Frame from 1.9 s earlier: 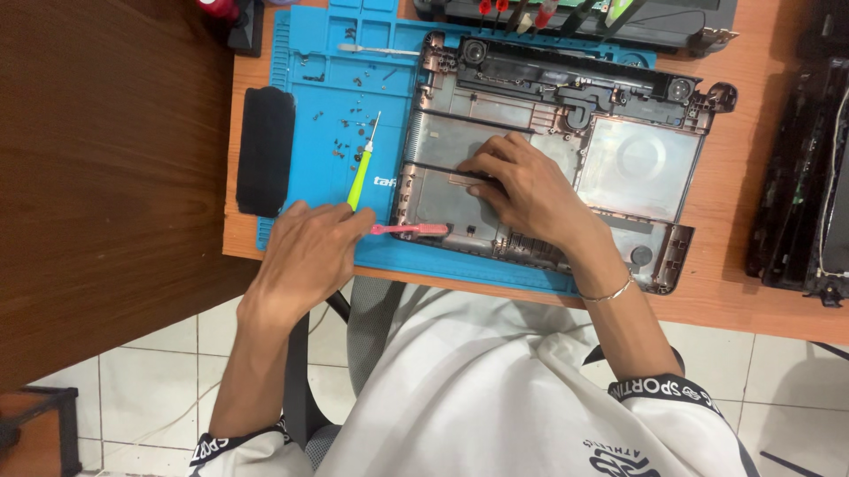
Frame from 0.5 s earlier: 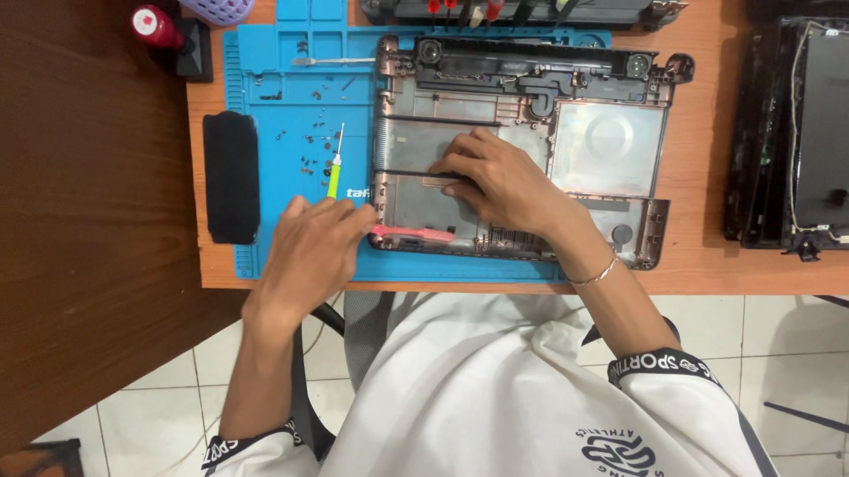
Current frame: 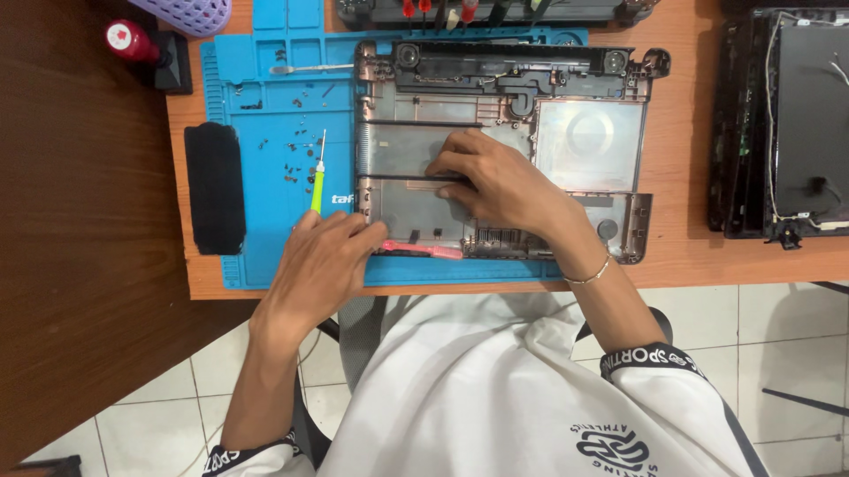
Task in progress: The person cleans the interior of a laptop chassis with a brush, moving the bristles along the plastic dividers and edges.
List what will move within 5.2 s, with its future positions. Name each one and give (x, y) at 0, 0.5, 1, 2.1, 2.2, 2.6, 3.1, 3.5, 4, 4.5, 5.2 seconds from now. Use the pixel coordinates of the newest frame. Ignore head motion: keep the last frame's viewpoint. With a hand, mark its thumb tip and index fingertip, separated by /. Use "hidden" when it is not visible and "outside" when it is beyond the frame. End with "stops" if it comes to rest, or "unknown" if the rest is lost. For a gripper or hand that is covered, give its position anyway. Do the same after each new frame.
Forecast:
pink toothbrush: (410, 248) (412, 237) (420, 222) (435, 239) (433, 241) (420, 246) (439, 250) (446, 246) (448, 241) (465, 240) (471, 236)
left hand: (361, 240)/(371, 243) (365, 240)/(377, 235) (372, 230)/(383, 226) (380, 245)/(400, 234) (377, 248)/(398, 233) (368, 248)/(380, 243) (391, 249)/(401, 246) (400, 245)/(409, 243) (404, 245)/(414, 239) (415, 244)/(426, 238) (424, 240)/(432, 238)
right hand: (443, 196)/(436, 173) (479, 192)/(475, 176) (481, 192)/(475, 176) (484, 188)/(480, 177) (484, 188)/(479, 177) (484, 188)/(479, 177) (484, 187)/(481, 178) (485, 188)/(479, 177) (485, 188)/(481, 175) (521, 193)/(519, 175) (524, 197)/(523, 174)

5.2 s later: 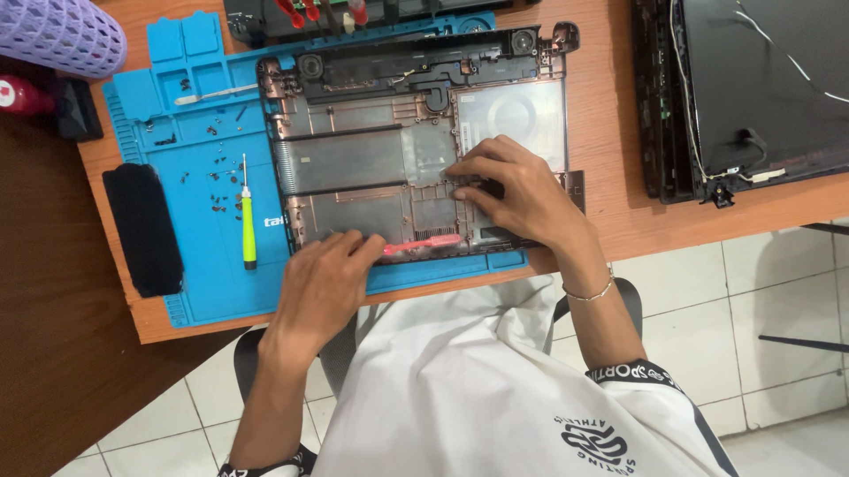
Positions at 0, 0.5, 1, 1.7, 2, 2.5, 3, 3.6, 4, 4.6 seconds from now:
pink toothbrush: (410, 245) (415, 254) (422, 250) (404, 240) (409, 243) (408, 256) (395, 250) (394, 247) (399, 252) (389, 246)
left hand: (363, 257)/(370, 254) (369, 262)/(376, 256) (372, 269)/(384, 256) (360, 252)/(366, 248) (363, 249)/(369, 247) (364, 263)/(367, 259) (354, 257)/(355, 257) (354, 258)/(355, 256) (356, 260)/(356, 260) (347, 257)/(348, 258)

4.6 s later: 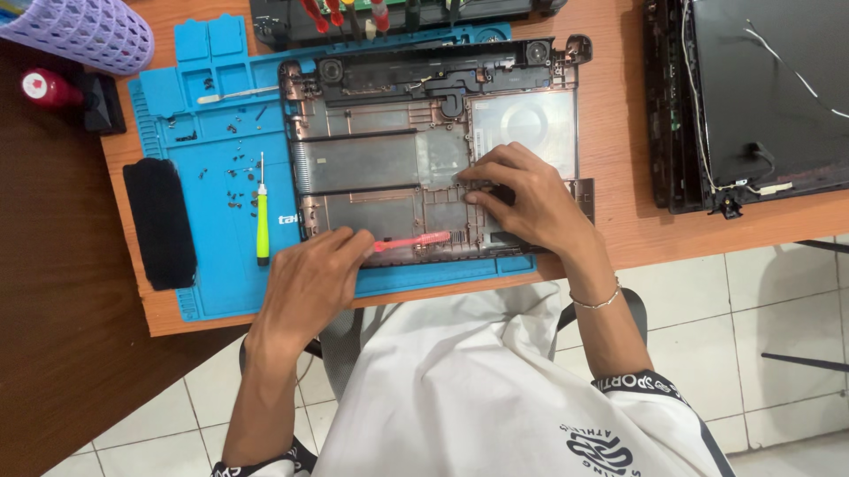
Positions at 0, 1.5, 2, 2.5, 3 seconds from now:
pink toothbrush: (398, 244) (360, 252) (364, 261) (311, 256) (307, 267)
left hand: (357, 253)/(357, 254) (328, 262)/(324, 263) (328, 271)/(329, 271) (274, 272)/(271, 279) (273, 277)/(269, 281)
right hand: (468, 202)/(462, 178) (441, 207)/(434, 179) (426, 211)/(423, 181) (408, 215)/(401, 186) (376, 228)/(358, 198)

